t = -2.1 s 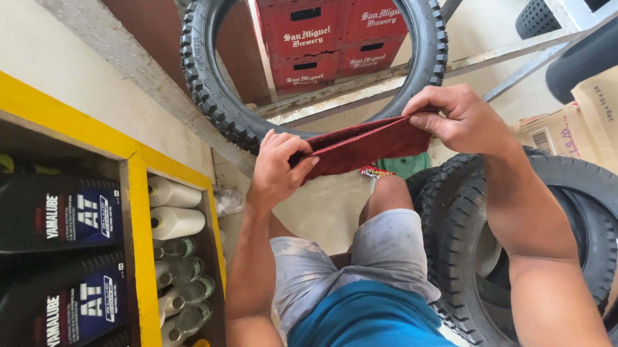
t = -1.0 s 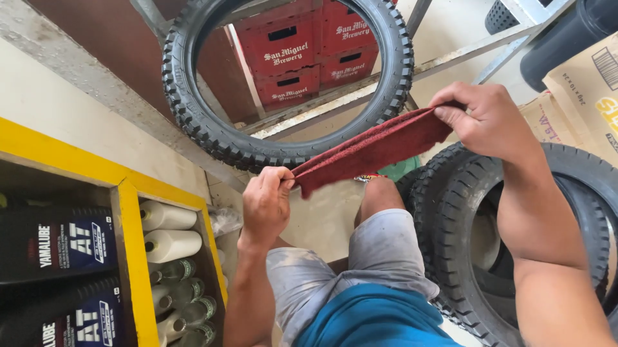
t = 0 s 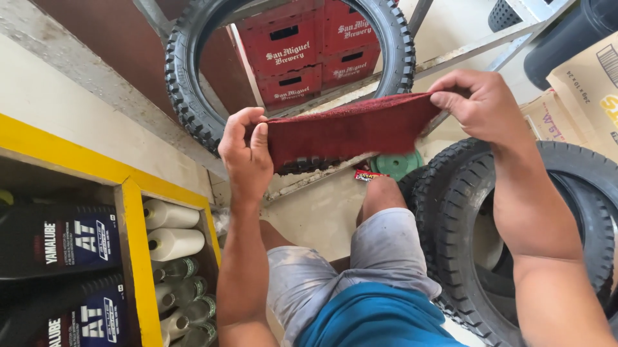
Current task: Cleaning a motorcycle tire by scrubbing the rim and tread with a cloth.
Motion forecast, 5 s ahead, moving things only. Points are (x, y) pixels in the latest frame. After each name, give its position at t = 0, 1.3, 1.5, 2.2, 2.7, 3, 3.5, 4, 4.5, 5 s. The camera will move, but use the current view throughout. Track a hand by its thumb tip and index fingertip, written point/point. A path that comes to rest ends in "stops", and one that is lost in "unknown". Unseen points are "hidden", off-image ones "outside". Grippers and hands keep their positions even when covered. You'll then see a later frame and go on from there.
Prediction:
dark red cloth: (348, 132) (328, 143) (326, 144) (330, 135) (335, 135) (343, 137) (347, 117) (401, 105) (397, 112) (397, 104)
left hand: (260, 123)/(261, 112) (277, 119)/(257, 138) (281, 128)/(266, 145) (282, 135)/(278, 140) (285, 119)/(288, 119) (295, 131)/(282, 147) (275, 91)/(254, 116) (305, 101)/(308, 99) (306, 104)/(308, 98) (297, 90)/(298, 85)
right hand: (433, 96)/(430, 96) (351, 96)/(363, 100) (351, 103)/(358, 105) (378, 84)/(381, 90) (390, 83)/(390, 87) (405, 90)/(404, 94) (422, 72)/(425, 77) (475, 60)/(482, 63) (477, 72)/(486, 75) (492, 67)/(501, 73)

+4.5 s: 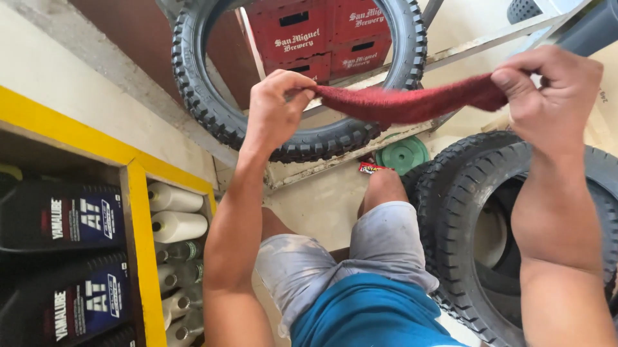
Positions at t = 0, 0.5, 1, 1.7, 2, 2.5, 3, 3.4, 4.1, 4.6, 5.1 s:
dark red cloth: (406, 104) (407, 95) (400, 96) (347, 218) (368, 191) (369, 184) (354, 165) (342, 155) (345, 125) (333, 136) (337, 137)
left hand: (313, 92)/(315, 86) (304, 76)/(306, 71) (292, 74)/(302, 89) (284, 148)/(300, 155) (341, 138)/(365, 148) (357, 147)/(362, 145) (343, 141)/(345, 134) (307, 128)/(311, 123) (317, 134)/(317, 134) (299, 143)/(304, 141) (310, 119)/(306, 122)
right hand: (492, 65)/(502, 69) (509, 60)/(518, 67) (498, 68)/(494, 70) (426, 179)/(410, 176) (364, 169)/(356, 162) (378, 178)/(381, 127) (356, 184)/(361, 170) (366, 172)/(371, 162) (386, 133)/(378, 130) (372, 145)/(361, 138) (360, 121)/(369, 113)

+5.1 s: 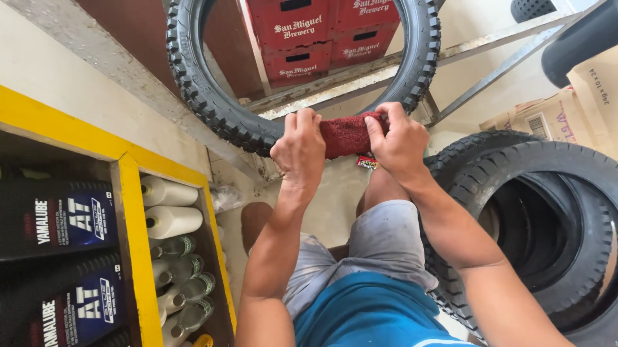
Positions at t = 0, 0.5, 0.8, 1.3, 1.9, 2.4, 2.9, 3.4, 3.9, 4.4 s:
dark red cloth: (345, 135) (332, 140) (352, 109) (360, 138) (423, 63) (369, 110) (370, 176) (401, 99) (405, 104) (414, 114)
left hand: (317, 116)/(313, 119) (284, 99)/(278, 102) (326, 124)/(325, 87) (345, 124)/(340, 112) (308, 92)/(299, 93) (270, 97)/(258, 95) (268, 99)/(256, 97) stops
right hand: (369, 118)/(379, 111) (336, 148)/(328, 129) (357, 112)/(347, 89) (362, 133)/(345, 116) (422, 54)/(416, 37) (354, 128)/(341, 112) (368, 191)/(353, 184) (394, 114)/(404, 90) (400, 111)/(418, 98) (412, 129)/(419, 117)

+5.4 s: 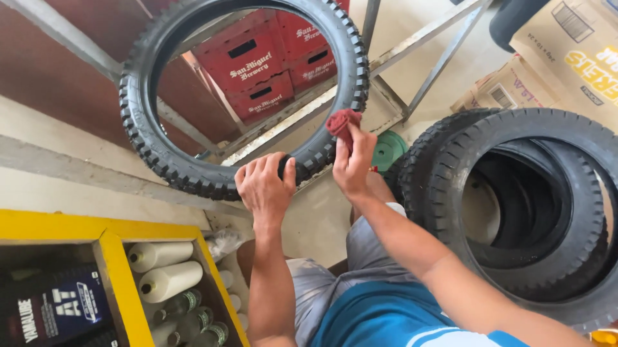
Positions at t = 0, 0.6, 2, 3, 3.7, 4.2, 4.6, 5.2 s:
dark red cloth: (344, 125) (304, 159) (365, 114) (387, 27) outside (561, 149) (513, 191) (501, 90)
black knobby motorcycle tire: (244, 87) (237, 88) (239, 85) (253, 34) (434, 126) (438, 154) (390, 99) (312, 63)
left hand: (294, 160)/(284, 156) (280, 158)/(279, 158) (290, 193)/(288, 148) (286, 173)/(265, 122) (369, 298)/(324, 223) outside/(289, 337) (269, 283)/(265, 221) (175, 159)/(157, 165)
right hand: (342, 138)/(348, 123) (307, 177)/(309, 159) (373, 94)/(349, 93) (393, 6)/outside unknown

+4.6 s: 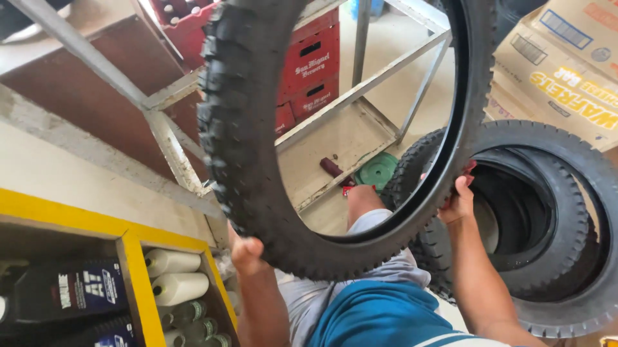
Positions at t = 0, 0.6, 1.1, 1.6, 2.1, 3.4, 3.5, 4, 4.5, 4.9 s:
dark red cloth: (465, 175) (448, 98) (388, 56) (372, 58) (366, 64) (225, 176) (249, 170) (366, 102) (285, 160) (335, 100)
black knobby motorcycle tire: (350, 101) (295, 82) (269, 87) (263, 92) (260, 92) (258, 105) (258, 105) (263, 108) (254, 91) (253, 83)
left hand: (259, 243)/(257, 197) (190, 154)/(174, 165) (184, 141)/(181, 154) (183, 143)/(184, 156) (186, 143)/(186, 155) (183, 150)/(184, 158) (184, 151)/(184, 161) (187, 148)/(189, 158) (269, 138)/(263, 133) (270, 136)/(269, 140)
right hand: (461, 168)/(444, 180) (424, 108)/(419, 103) (364, 68)/(365, 65) (350, 66)/(357, 67) (341, 73)/(351, 77) (238, 181)/(218, 168) (252, 172)/(249, 160) (368, 114)/(366, 92) (288, 175)/(281, 157) (338, 100)/(333, 96)

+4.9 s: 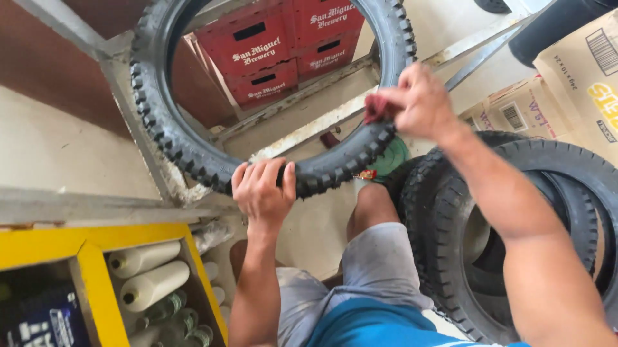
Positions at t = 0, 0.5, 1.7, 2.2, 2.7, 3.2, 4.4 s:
dark red cloth: (379, 108) outside (388, 10) outside (401, 5) (422, 79) (262, 237)
black knobby motorcycle tire: (273, 77) (276, 55) (272, 52) (280, 50) (279, 60) (265, 87) (241, 128)
left hand: (290, 163)/(286, 163) (289, 155)/(286, 158) (287, 153)/(284, 160) (286, 150)/(284, 156) (287, 157)/(285, 164) (286, 168)/(280, 169) (266, 287)/(271, 285)
right hand: (382, 109)/(377, 101) outside (390, 9)/(385, 2) outside (418, 20)/(397, 10) (420, 84)/(424, 82) (277, 245)/(263, 239)

